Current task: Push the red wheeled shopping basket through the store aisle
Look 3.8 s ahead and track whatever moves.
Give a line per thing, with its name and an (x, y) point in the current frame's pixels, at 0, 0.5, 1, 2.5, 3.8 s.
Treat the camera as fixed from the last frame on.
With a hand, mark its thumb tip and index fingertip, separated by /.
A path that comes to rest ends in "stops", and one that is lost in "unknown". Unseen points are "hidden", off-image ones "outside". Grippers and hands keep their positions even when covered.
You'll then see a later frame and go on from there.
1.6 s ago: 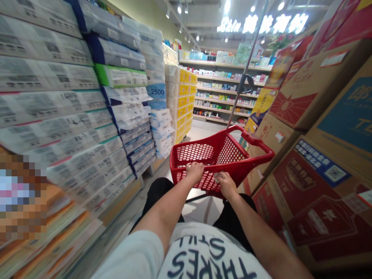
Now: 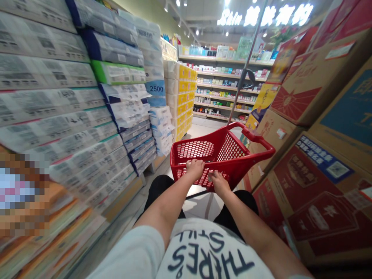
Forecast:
crumpled white wiping cloth: (210, 177) (209, 172) (212, 172) (216, 172) (220, 164)
right hand: (213, 181)/(207, 177) (214, 175)/(208, 170) (215, 175)/(211, 169) (220, 175)/(214, 171) (226, 165)/(219, 162)

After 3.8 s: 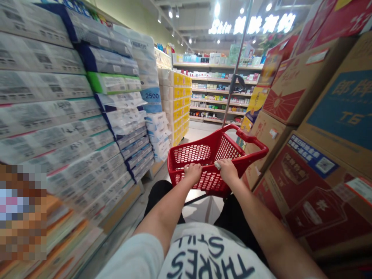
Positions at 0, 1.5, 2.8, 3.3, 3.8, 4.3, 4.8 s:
crumpled white wiping cloth: (217, 165) (225, 160) (216, 162) (213, 168) (212, 166) (209, 167) (207, 168)
right hand: (222, 166)/(216, 164) (230, 163)/(225, 158) (217, 165)/(217, 167) (215, 167)/(213, 166) (214, 168)/(210, 165) (212, 167)/(211, 169) (209, 169)/(207, 170)

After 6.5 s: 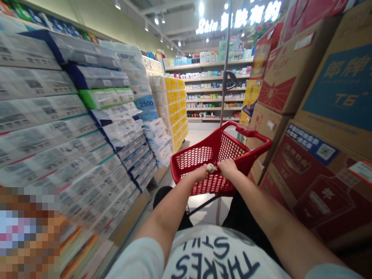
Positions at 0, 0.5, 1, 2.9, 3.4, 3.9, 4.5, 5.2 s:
crumpled white wiping cloth: (210, 168) (207, 167) (210, 169) hidden (206, 168) (205, 169) (203, 172) (213, 166)
right hand: (221, 170)/(219, 167) (221, 169)/(219, 166) (221, 168)/(219, 166) (220, 168)/(218, 166) (221, 167)/(218, 166) (197, 171)/(195, 164) (205, 175)/(200, 166) (217, 169)/(211, 163)

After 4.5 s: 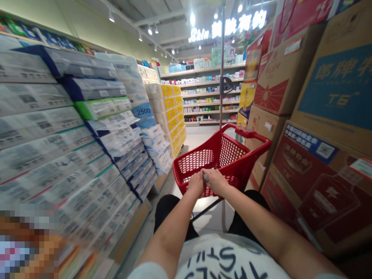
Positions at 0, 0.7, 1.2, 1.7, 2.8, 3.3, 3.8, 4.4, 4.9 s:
crumpled white wiping cloth: (205, 177) (215, 170) (212, 172) (220, 169) (217, 170) (226, 167) (221, 170) (220, 166) (222, 166)
right hand: (207, 180)/(202, 171) (219, 173)/(212, 167) (219, 173)/(212, 168) (225, 171)/(217, 165) (224, 172)/(216, 167) (230, 170)/(222, 164) (226, 172)/(219, 168) (221, 168)/(217, 170) (225, 167)/(220, 166)

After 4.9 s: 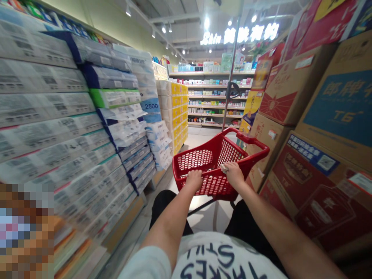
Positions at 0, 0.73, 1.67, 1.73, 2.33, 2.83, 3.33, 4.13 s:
crumpled white wiping cloth: (224, 168) (224, 168) (216, 171) (219, 169) (215, 170) (209, 173) (223, 168) (215, 164)
left hand: (202, 178)/(201, 175) (201, 178)/(201, 175) (199, 176)/(201, 175) (199, 176)/(200, 174) (201, 175)/(202, 174) (202, 176)/(203, 175) (201, 175)/(202, 174) (208, 163)/(207, 165)
right hand: (227, 169)/(221, 167) (229, 170)/(223, 165) (220, 172)/(215, 171) (223, 170)/(219, 169) (220, 172)/(215, 169) (213, 175)/(210, 173) (226, 169)/(223, 168) (217, 163)/(216, 164)

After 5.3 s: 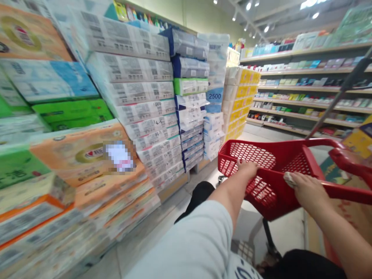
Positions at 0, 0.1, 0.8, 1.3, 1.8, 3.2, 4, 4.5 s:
red wheeled shopping basket: (276, 172) (275, 172) (254, 173) (248, 170) (251, 172) (248, 173) stops
crumpled white wiping cloth: (289, 179) (286, 177) (279, 171) (271, 176) (274, 180) (279, 186) (296, 181) (273, 185)
left hand: (260, 167)/(258, 169) (257, 167)/(256, 168) (255, 170)/(257, 172) (252, 172)/(255, 173) (254, 171)/(258, 173) (268, 177)/(269, 176) stops
right hand: (298, 186)/(287, 177) (293, 183)/(285, 175) (281, 173)/(280, 175) (275, 181)/(272, 174) (281, 182)/(276, 180) (283, 193)/(278, 179) (297, 184)/(299, 172) (280, 196)/(272, 181)

